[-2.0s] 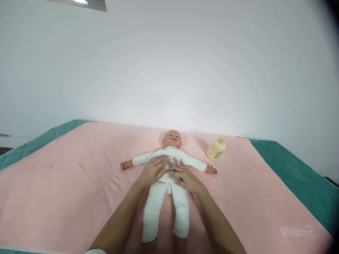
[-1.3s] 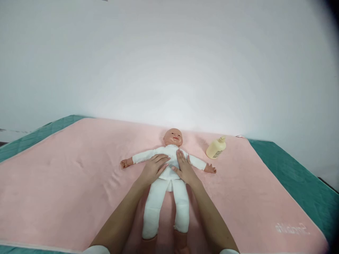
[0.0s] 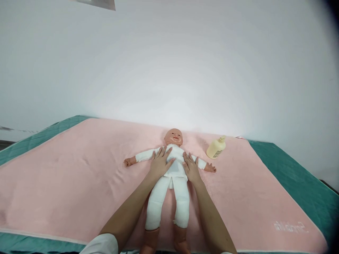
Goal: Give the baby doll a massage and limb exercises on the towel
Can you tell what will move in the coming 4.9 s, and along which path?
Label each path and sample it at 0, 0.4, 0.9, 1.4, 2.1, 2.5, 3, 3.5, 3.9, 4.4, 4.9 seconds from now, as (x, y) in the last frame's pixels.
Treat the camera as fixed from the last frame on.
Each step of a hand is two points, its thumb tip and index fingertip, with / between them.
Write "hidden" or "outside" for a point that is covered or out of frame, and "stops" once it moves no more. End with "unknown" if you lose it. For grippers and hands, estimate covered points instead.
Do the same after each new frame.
left hand: (173, 159)/(171, 148) (166, 154)/(165, 147) (162, 153)/(164, 148) (163, 153)/(164, 148) (165, 154)/(165, 148) (168, 158)/(170, 151) (174, 168)/(181, 167) (167, 155)/(169, 148) (162, 153)/(165, 147) stops
right hand: (182, 161)/(182, 153) (185, 160)/(185, 152) (176, 175)/(168, 174) (171, 167)/(169, 157) (177, 160)/(182, 152) (180, 159)/(181, 152) (182, 159)/(181, 153) (182, 160)/(181, 153) (182, 160)/(182, 153) (177, 173)/(170, 175) (173, 170)/(168, 160)

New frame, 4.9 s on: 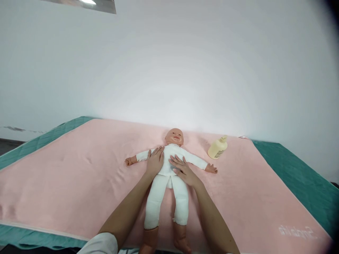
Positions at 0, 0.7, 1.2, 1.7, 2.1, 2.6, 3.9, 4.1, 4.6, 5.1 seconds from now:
left hand: (162, 153)/(164, 147) (162, 153)/(165, 148) (169, 162)/(173, 159) (174, 167)/(180, 162) (170, 158)/(172, 150) (160, 153)/(162, 148) unknown
right hand: (173, 170)/(168, 160) (179, 160)/(181, 152) (184, 160)/(183, 153) (184, 160)/(183, 153) (184, 160)/(183, 154) (183, 161)/(181, 154) (170, 163)/(171, 151) (173, 160)/(175, 150) (179, 160)/(185, 153) (198, 161)/(195, 167)

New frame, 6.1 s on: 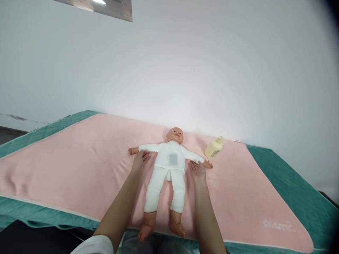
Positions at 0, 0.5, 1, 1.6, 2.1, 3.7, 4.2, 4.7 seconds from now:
left hand: (145, 152)/(145, 153) (143, 146)/(143, 147) (145, 143)/(144, 145) (153, 144)/(149, 141) (156, 146)/(153, 143) (145, 145)/(143, 143) (141, 145)/(141, 147) unknown
right hand: (200, 160)/(196, 160) (202, 158)/(199, 156) (200, 155)/(203, 157) (192, 154)/(199, 151) (188, 156)/(194, 151) (198, 155)/(202, 154) (199, 157)/(199, 158) (201, 156)/(201, 156)

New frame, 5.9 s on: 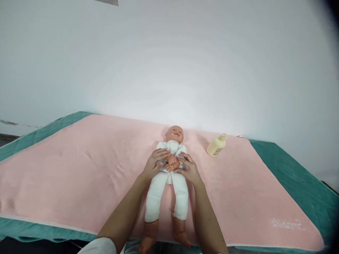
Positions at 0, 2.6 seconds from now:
left hand: (163, 163)/(171, 154) (156, 148)/(150, 143)
right hand: (175, 171)/(176, 158) (186, 160)/(190, 151)

